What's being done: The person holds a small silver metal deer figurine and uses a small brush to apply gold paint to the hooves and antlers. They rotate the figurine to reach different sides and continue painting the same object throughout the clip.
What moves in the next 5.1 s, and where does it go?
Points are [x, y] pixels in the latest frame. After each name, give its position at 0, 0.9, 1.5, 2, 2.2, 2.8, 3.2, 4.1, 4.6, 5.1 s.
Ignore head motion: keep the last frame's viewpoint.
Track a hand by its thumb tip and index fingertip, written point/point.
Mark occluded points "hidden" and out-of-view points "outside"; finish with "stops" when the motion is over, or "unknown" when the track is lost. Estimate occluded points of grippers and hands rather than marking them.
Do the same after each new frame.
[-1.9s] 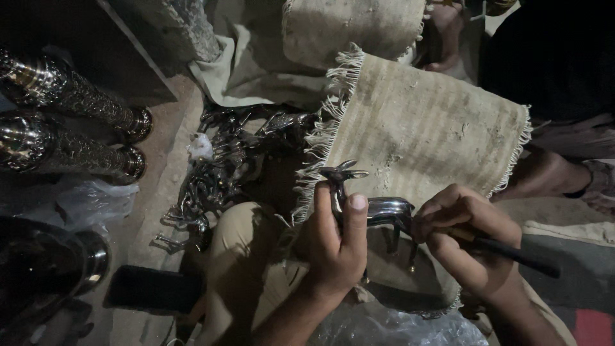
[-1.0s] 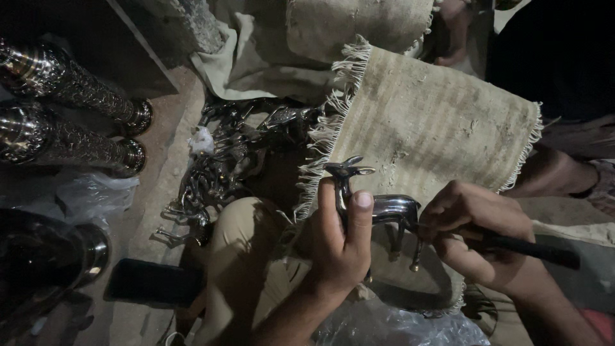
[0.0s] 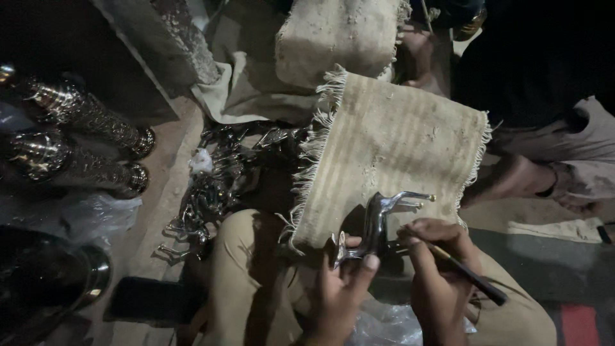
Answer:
silver metal deer figurine: [376, 224] [373, 240] [379, 241] stops
thin black-handled brush tool: [457, 267] [433, 247] [438, 258] [437, 260] [438, 261] [437, 261] [439, 259] [438, 255] [437, 257] [445, 260]
left hand: [371, 261]/[360, 245] [370, 279]/[337, 245] [375, 280]/[351, 256] [376, 286]/[352, 258] [375, 284]/[351, 252] [377, 283]/[351, 252] [376, 286]/[352, 254] [372, 285]/[350, 259] [372, 282]/[351, 258] [372, 284]/[351, 267]
right hand: [416, 244]/[423, 238] [393, 232]/[395, 225] [396, 240]/[399, 229] [395, 243]/[397, 229] [396, 244]/[397, 232] [398, 248]/[395, 233] [395, 251]/[392, 237] [397, 263]/[395, 246] [392, 268]/[392, 250] [402, 267]/[397, 252]

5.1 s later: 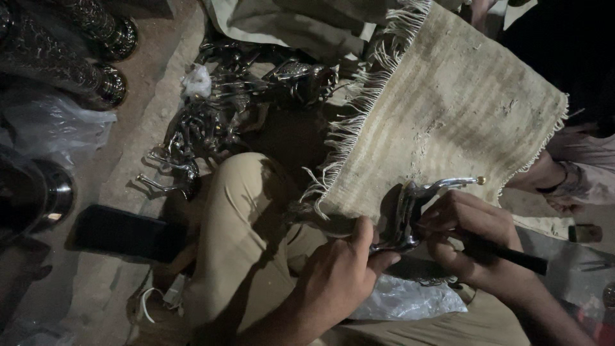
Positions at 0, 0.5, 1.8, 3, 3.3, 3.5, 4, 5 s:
silver metal deer figurine: [408, 215] [421, 196] [423, 179] stops
thin black-handled brush tool: [490, 248] [506, 268] [504, 220] [513, 221] [512, 222] [511, 223] [512, 219] [511, 217]
left hand: [393, 256]/[367, 234] [405, 227]/[384, 207] [393, 221]/[399, 195] stops
right hand: [435, 246]/[433, 230] [463, 240]/[468, 234] [457, 207]/[454, 192] [455, 211]/[458, 201] [453, 215]/[456, 205] [453, 216]/[457, 205] [451, 219]/[457, 208] [451, 223]/[459, 212]

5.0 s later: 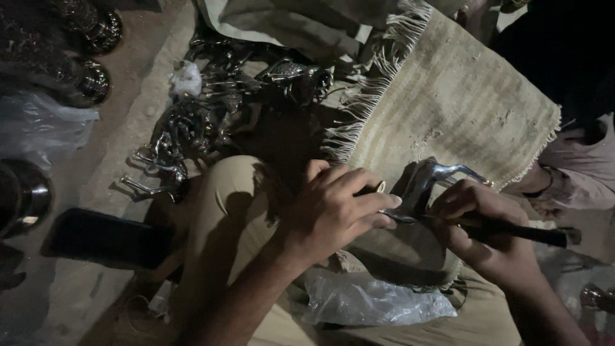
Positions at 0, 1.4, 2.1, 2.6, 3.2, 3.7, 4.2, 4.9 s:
silver metal deer figurine: [419, 189] [423, 201] [418, 204] [417, 204] [419, 204] stops
thin black-handled brush tool: [501, 228] [490, 258] [487, 260] [487, 263] [488, 268] [484, 270] [484, 274] [478, 277]
left hand: [390, 229]/[393, 203] [386, 276]/[438, 190] [382, 273]/[430, 189] [384, 275]/[431, 188] [391, 277]/[430, 187] [393, 274]/[431, 187] [402, 276]/[432, 186] [403, 269]/[430, 188]
right hand: [442, 232]/[450, 222] [447, 234]/[454, 236] [446, 235]/[455, 238] [446, 243]/[454, 242] [446, 240]/[457, 244] [442, 241]/[451, 243] [443, 243]/[451, 245] [440, 248]/[446, 247]

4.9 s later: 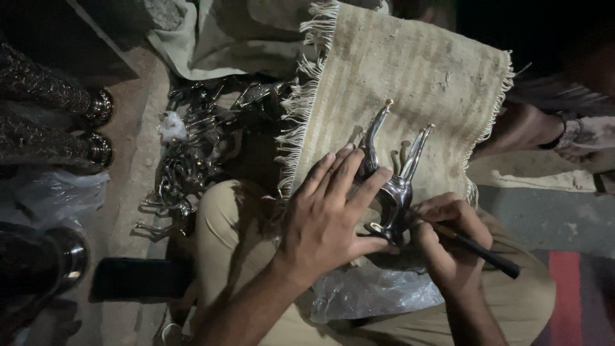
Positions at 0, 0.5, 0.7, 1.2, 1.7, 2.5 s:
thin black-handled brush tool: [468, 245] [466, 243] [463, 246] [461, 249] [474, 242] [467, 222]
right hand: [425, 224]/[430, 221] [423, 224]/[425, 219] [416, 227]/[422, 225] [414, 232]/[419, 226] [435, 216]/[444, 217] [424, 205]/[430, 202]

